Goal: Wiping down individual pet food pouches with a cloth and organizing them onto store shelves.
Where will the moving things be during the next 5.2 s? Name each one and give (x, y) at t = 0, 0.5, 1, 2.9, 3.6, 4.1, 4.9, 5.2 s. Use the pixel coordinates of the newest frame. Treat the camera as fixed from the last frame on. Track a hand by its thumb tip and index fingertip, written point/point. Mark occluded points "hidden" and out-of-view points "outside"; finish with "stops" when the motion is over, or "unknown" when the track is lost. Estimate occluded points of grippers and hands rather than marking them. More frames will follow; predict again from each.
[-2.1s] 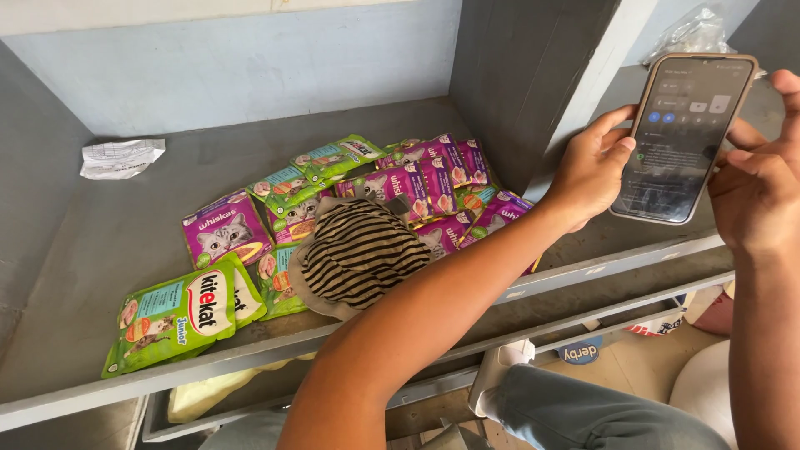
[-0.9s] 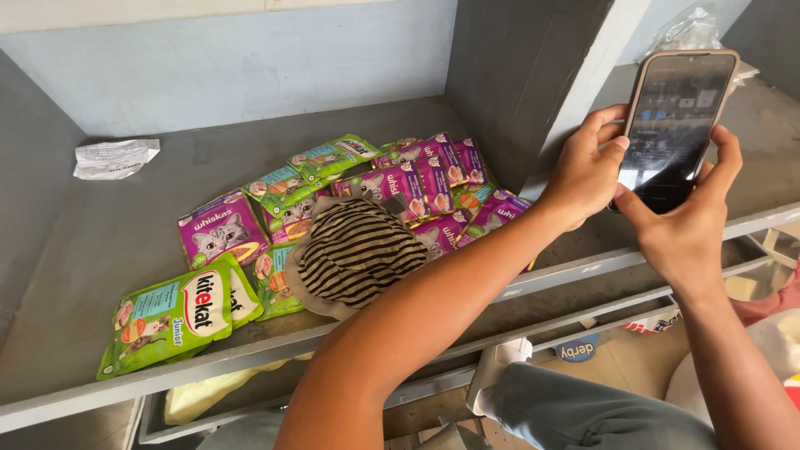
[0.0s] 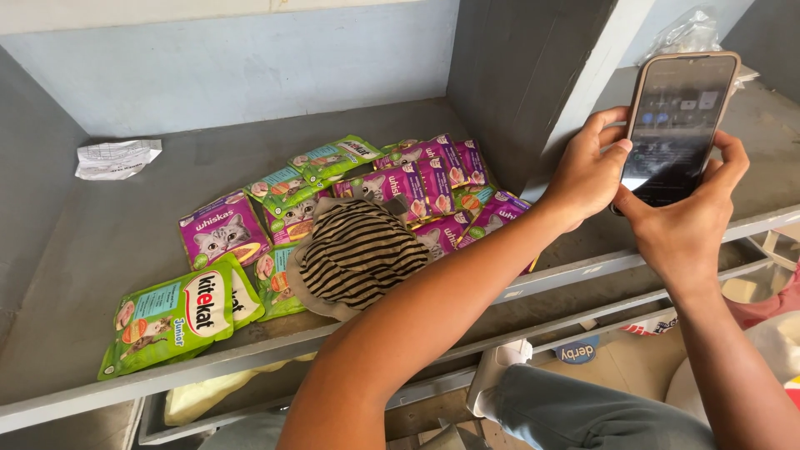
smartphone in tan case: (675, 131) (675, 131) (673, 131) hidden hidden hidden (627, 210) (627, 210)
striped cloth with grey edging: (359, 256) (359, 256) (359, 256) (359, 256) (368, 237) (444, 176) (385, 175) (381, 213)
green Kitekat Junior pouch: (169, 319) (169, 319) (169, 319) (169, 319) (175, 308) (284, 179) (349, 169) (375, 166)
left hand: (629, 139)/(633, 112) (631, 140)/(633, 112) (628, 142)/(632, 113) (119, 251)/(129, 244) (123, 319)/(146, 272) (226, 195)/(255, 164) (261, 194)/(371, 162) (253, 200)/(370, 170)

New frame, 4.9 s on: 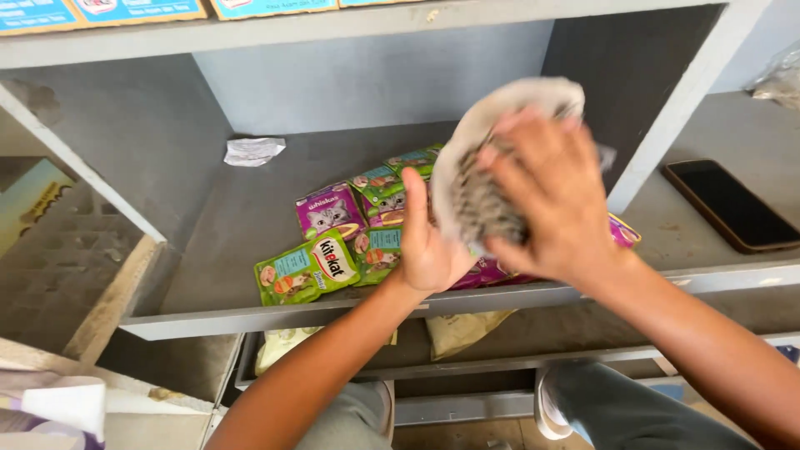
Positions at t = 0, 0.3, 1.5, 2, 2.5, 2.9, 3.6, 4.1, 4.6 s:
striped cloth with grey edging: (502, 169) (494, 200) (544, 221) (548, 200) (567, 179) (545, 198) (527, 219) (312, 370) outside
green Kitekat Junior pouch: (466, 164) (489, 163) (560, 191) (546, 200) (532, 209) (526, 200) (514, 169) (222, 328) outside
left hand: (408, 172)/(496, 155) (401, 176)/(495, 161) (479, 186)/(563, 172) (470, 183)/(549, 161) (467, 181)/(550, 165) (465, 181)/(544, 163) (477, 168)/(525, 151) (154, 425)/(195, 356) outside
right hand: (481, 237)/(489, 157) (477, 260)/(481, 188) (542, 271)/(527, 203) (537, 266)/(524, 198) (554, 249)/(547, 171) (546, 272)/(523, 196) (544, 274)/(500, 215) (371, 423)/(271, 447) outside

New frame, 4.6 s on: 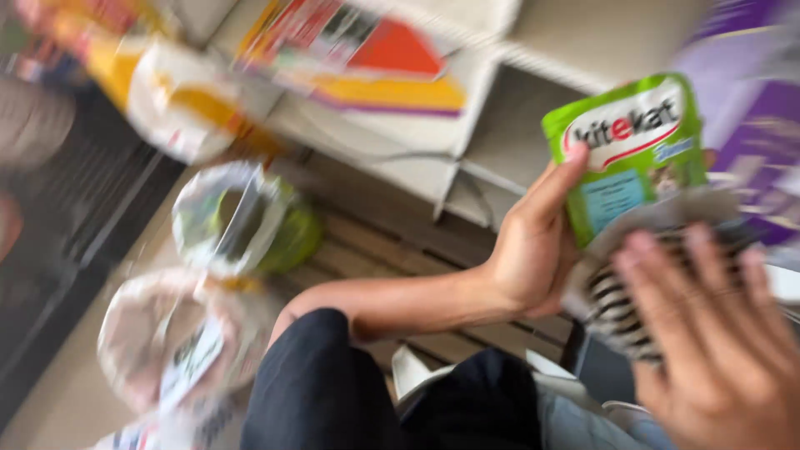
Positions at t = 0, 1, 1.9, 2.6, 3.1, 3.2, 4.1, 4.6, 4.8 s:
striped cloth with grey edging: (656, 278) (644, 286) outside hidden hidden hidden hidden hidden hidden
green Kitekat Junior pouch: (629, 162) (589, 193) hidden hidden hidden hidden hidden hidden hidden
left hand: (574, 147)/(632, 137) (535, 164)/(631, 153) unknown
right hand: (646, 333)/(633, 254) (645, 342)/(626, 273) outside unknown

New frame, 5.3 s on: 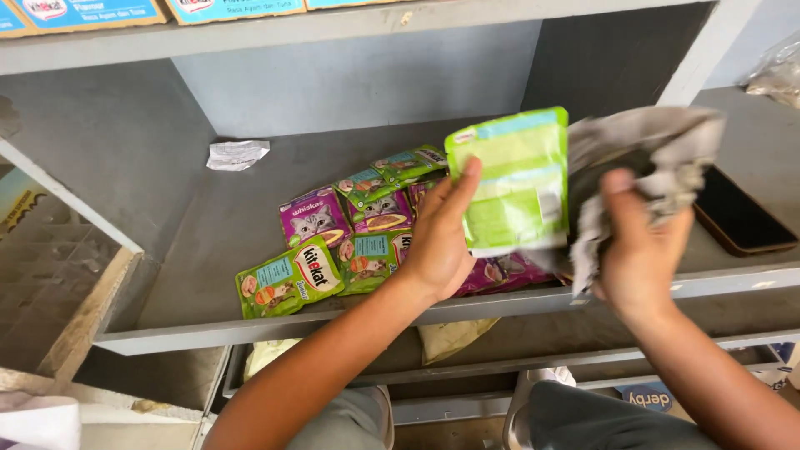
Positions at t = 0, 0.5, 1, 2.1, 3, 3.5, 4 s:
striped cloth with grey edging: (631, 181) (534, 195) (536, 194) (532, 219) (530, 225) (532, 237) (529, 250)
green Kitekat Junior pouch: (510, 184) (507, 185) (503, 208) (514, 168) (504, 171) (475, 160) (474, 163)
left hand: (474, 168)/(513, 166) (439, 183)/(519, 165) (446, 187)/(527, 166) (434, 175)/(519, 161) (456, 172)/(523, 156) (425, 155)/(501, 130) (412, 158)/(490, 121)
right hand: (597, 191)/(602, 193) (529, 248)/(521, 167) (538, 250)/(525, 163) (540, 269)/(506, 193) (542, 281)/(507, 205) (545, 296)/(506, 221) (545, 298)/(502, 232)

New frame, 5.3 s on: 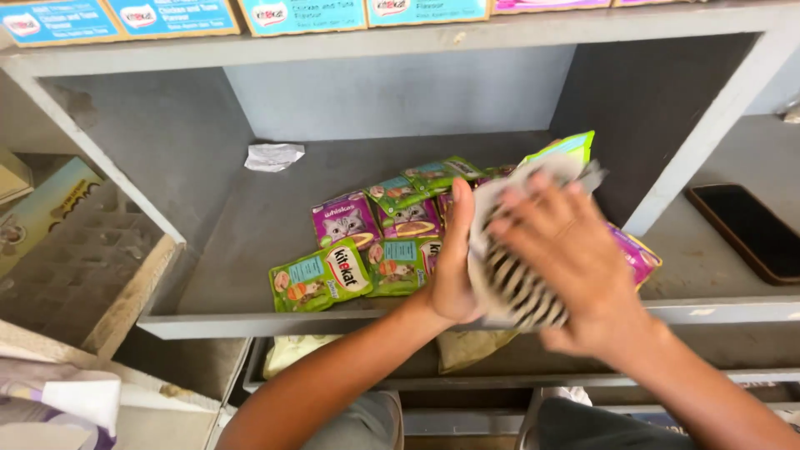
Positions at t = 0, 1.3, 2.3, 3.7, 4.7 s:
striped cloth with grey edging: (525, 247) (575, 211) (757, 220) (533, 288) (538, 289)
green Kitekat Junior pouch: (544, 181) (483, 165) (672, 169) outside outside
left hand: (455, 181)/(547, 179) (439, 158)/(492, 133) (623, 152)/(621, 78) outside outside
right hand: (523, 304)/(504, 220) (574, 245)/(578, 186) (676, 221)/(691, 174) (541, 311)/(525, 249) (548, 317)/(522, 263)

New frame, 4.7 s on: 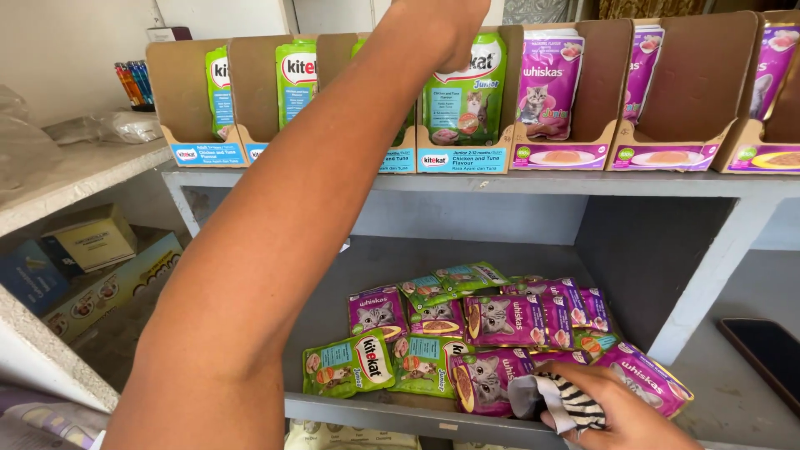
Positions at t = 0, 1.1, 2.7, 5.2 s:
striped cloth with grey edging: (558, 400) (503, 197) (532, 221) (631, 306)
green Kitekat Junior pouch: (349, 365) (349, 365) (349, 365) (531, 291)
left hand: (460, 71)/(451, 41) (464, 144)/(471, 141) (490, 161)/(495, 150) (500, 295)/(526, 276)
right hand: (569, 433)/(541, 371) (519, 235)/(507, 143) (551, 259)/(522, 175) (599, 369)/(644, 253)

